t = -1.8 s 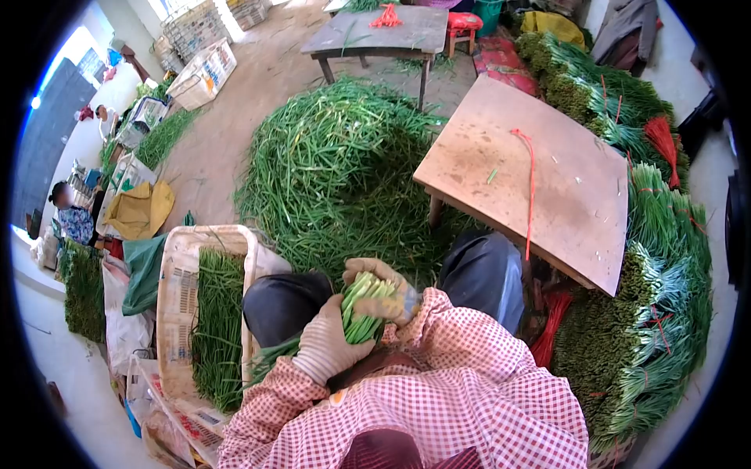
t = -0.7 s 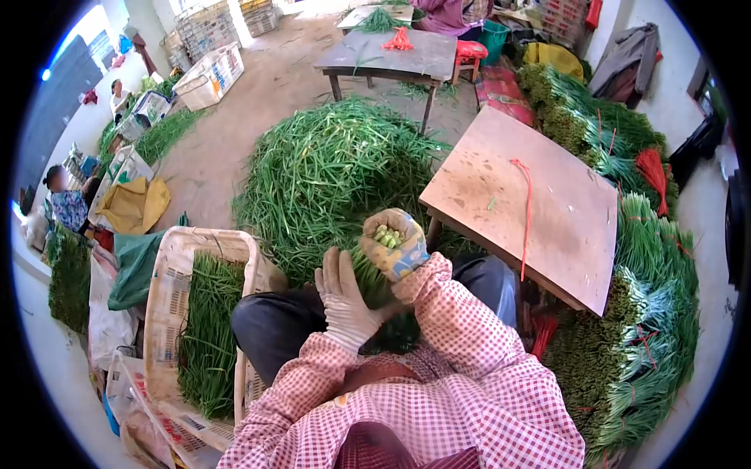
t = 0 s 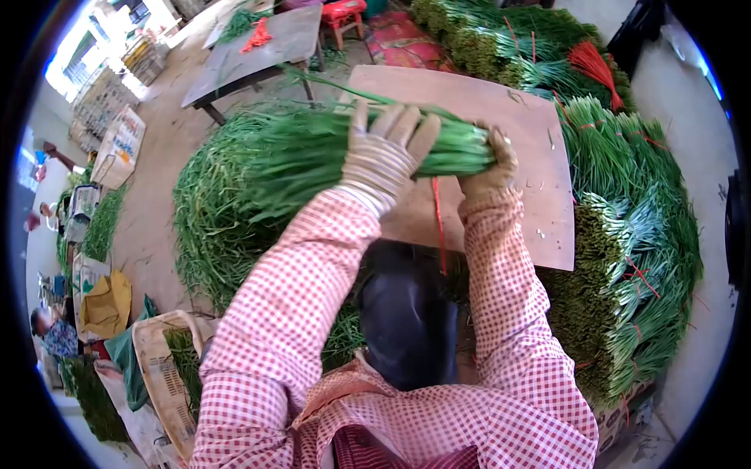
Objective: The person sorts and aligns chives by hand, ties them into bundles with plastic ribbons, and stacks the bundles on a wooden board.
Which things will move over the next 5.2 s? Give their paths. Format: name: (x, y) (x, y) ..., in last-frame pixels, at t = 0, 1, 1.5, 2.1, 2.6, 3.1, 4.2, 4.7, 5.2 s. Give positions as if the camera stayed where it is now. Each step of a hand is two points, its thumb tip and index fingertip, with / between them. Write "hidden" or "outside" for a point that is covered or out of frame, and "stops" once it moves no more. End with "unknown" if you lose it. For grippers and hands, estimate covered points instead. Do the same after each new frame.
bunch of trimmed green chives: (358, 152) (386, 183) (373, 181) (405, 171) (388, 166) (385, 153) (397, 167) hidden hidden
white plastic basket of chives: (176, 375) (176, 375) (176, 375) (176, 375) (176, 375) (176, 375) (176, 375) (207, 443) (212, 427)
left hand: (411, 176)/(430, 118) (434, 216)/(437, 160) (439, 213)/(446, 159) (445, 216)/(462, 164) (440, 274)/(447, 249) (440, 287)/(458, 235) (308, 460)/(303, 456) (228, 458)/(236, 457) (226, 460)/(255, 460)
right hand: (491, 135)/(492, 126) (475, 160)/(475, 156) (430, 133)/(439, 132) (469, 179)/(465, 159) (462, 217)/(468, 160) (456, 208)/(463, 151) (389, 138)/(390, 90) (206, 405)/(197, 396) (217, 399)/(212, 392)

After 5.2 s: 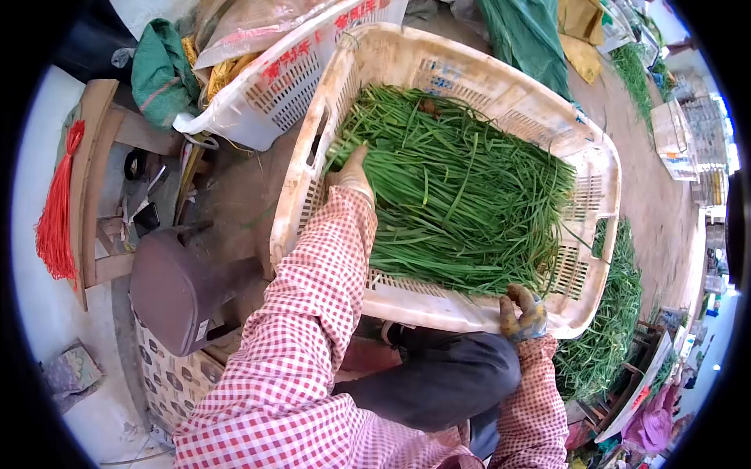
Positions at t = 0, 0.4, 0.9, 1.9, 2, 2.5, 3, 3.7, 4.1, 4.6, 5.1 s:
white plastic basket of chives: (452, 185) (448, 183) (411, 169) (424, 188) (419, 184) (403, 177) (399, 186) (390, 186) (397, 187) (444, 191) (476, 198)
bunch of long leafy chives: (422, 176) (427, 180) (435, 164) (372, 245) (366, 242) (357, 241) (352, 243) (370, 257) (368, 260) (435, 258) (504, 234)
left hand: (367, 140)/(338, 174) (394, 156)/(350, 165) (480, 205)/(457, 159) (306, 193)/(299, 166) (307, 194)/(300, 168) (311, 196)/(303, 162) (312, 198)/(303, 165) (312, 197)/(305, 171) (316, 197)/(301, 162) (311, 188)/(292, 150) (510, 267)/(492, 191)
right hand: (504, 299)/(511, 286) (497, 302)/(509, 279) (464, 155)/(464, 134) (359, 263)/(361, 239) (351, 263)/(349, 234) (341, 259)/(330, 231) (342, 262)/(333, 238) (366, 279)/(358, 252) (359, 284)/(347, 261) (430, 264)/(412, 250) (512, 197)/(513, 184)

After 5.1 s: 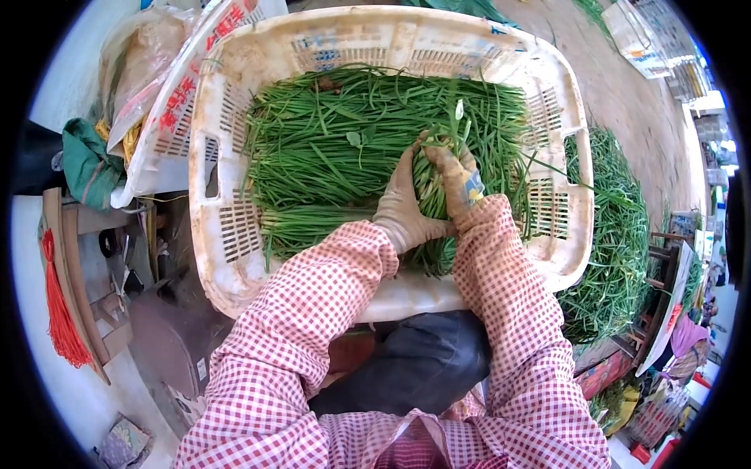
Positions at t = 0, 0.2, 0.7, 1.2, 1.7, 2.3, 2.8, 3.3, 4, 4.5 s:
bunch of long leafy chives: (437, 193) (432, 191) (457, 191) (647, 255) (579, 394) (553, 451) (604, 445) (607, 442) (594, 424) (530, 449)
left hand: (457, 229)/(408, 148) (457, 216)/(434, 160) (405, 221)/(387, 158) (370, 231)/(368, 176) (515, 356)/(524, 337) (556, 416)/(564, 422) (575, 467)/(589, 443) (550, 462)/(573, 446) (567, 450)/(579, 432) (550, 459)/(558, 440)
right hand: (430, 148)/(432, 132) (420, 208)/(430, 131) (453, 161)/(464, 133) unknown

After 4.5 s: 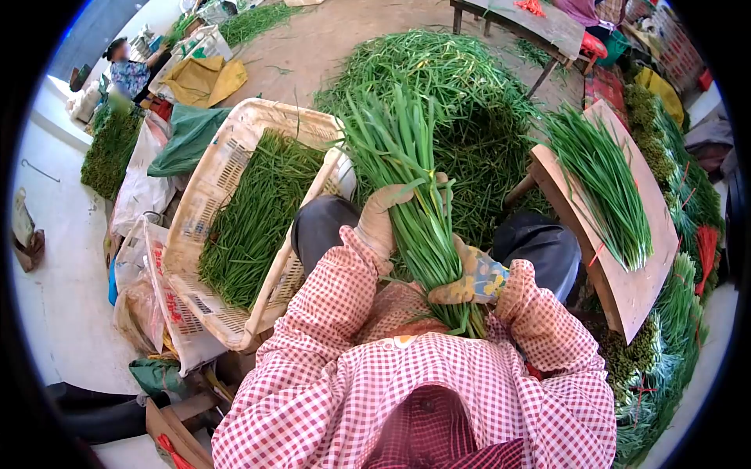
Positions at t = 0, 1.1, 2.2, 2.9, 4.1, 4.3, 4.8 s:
bunch of long leafy chives: (413, 211) (404, 191) (419, 179) (414, 178) (308, 117) (353, 134) (397, 167)
handful of wilted chive leaves: hidden (462, 182) (486, 168) (469, 170) (511, 226) (505, 198) (511, 241)
left hand: (410, 189)/(437, 174) (423, 198)/(426, 174) (450, 195)/(444, 167) (422, 152)/(426, 145) (278, 60)/(279, 49) (331, 79)/(327, 56) (387, 127)/(382, 84)
right hand: (432, 288)/(427, 246) (457, 202)/(453, 196) (472, 182)/(467, 173) (450, 187)/(445, 165) (500, 227)/(489, 224) (483, 209)/(472, 181) (506, 250)/(479, 234)

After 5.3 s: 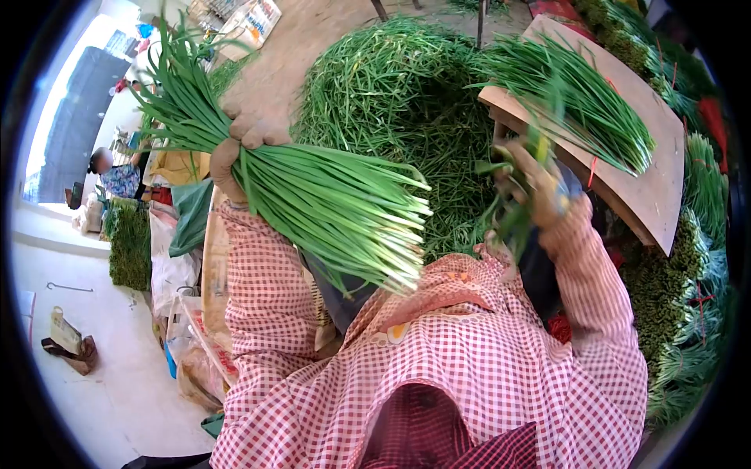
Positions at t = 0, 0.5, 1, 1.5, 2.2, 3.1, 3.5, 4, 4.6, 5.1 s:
bunch of long leafy chives: (287, 176) (342, 162) (341, 118) (351, 131) (346, 100) (355, 111) (333, 121) (360, 124) (299, 139) (306, 139)
handful of wilted chive leaves: (526, 182) (475, 192) (466, 182) (466, 165) (440, 208) (396, 231) (488, 169) (430, 161) (578, 169) (483, 127)
left hand: (234, 147)/(229, 109) (275, 124)/(283, 125) (277, 102)/(287, 97) (292, 116)/(307, 107) (275, 107)/(285, 97) (290, 114)/(300, 108) (273, 134)/(286, 117) (296, 138)/(307, 125) (244, 158)/(255, 143) (250, 161)/(258, 148)
right hand: (518, 145)/(504, 143) (450, 162)/(446, 169) (421, 162)/(454, 103) (449, 147)/(449, 135) (425, 187)/(382, 192) (367, 244)/(361, 229) (466, 186)/(458, 139) (395, 130)/(397, 130) (592, 133)/(585, 123) (462, 118)/(460, 115)

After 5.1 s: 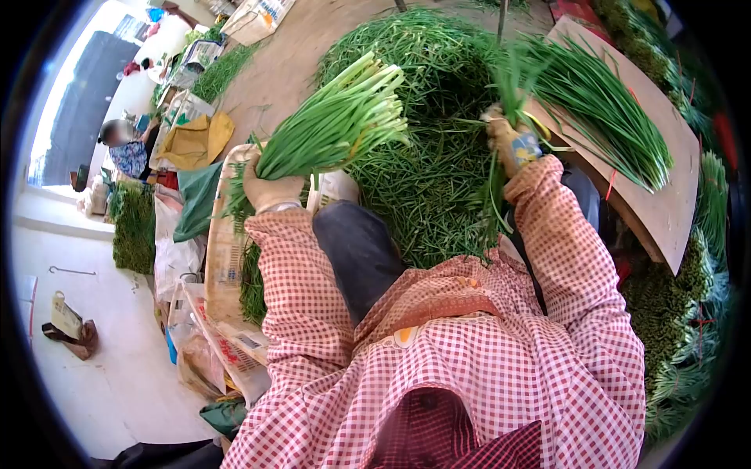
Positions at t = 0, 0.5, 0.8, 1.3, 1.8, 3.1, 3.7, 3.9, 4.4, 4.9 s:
bunch of long leafy chives: (319, 131) (372, 143) (386, 279) (406, 270) (400, 267) (375, 265) stops
left hand: (259, 152)/(268, 138) (280, 152)/(295, 143) (317, 269)/(338, 261) (355, 322)/(356, 255) (385, 291)/(405, 275) (382, 293)/(377, 269) (357, 280)/(382, 269) (362, 281)/(385, 270) (378, 284)/(386, 265) (370, 280)/(381, 265)
right hand: (483, 119)/(481, 115) (390, 186)/(376, 196) (428, 189)/(430, 215) (440, 211)/(427, 223) (439, 210)/(419, 224) (410, 267)/(414, 252) (417, 188)/(420, 170) (398, 243)/(398, 233) (383, 228)/(387, 208) (429, 242)/(416, 223)

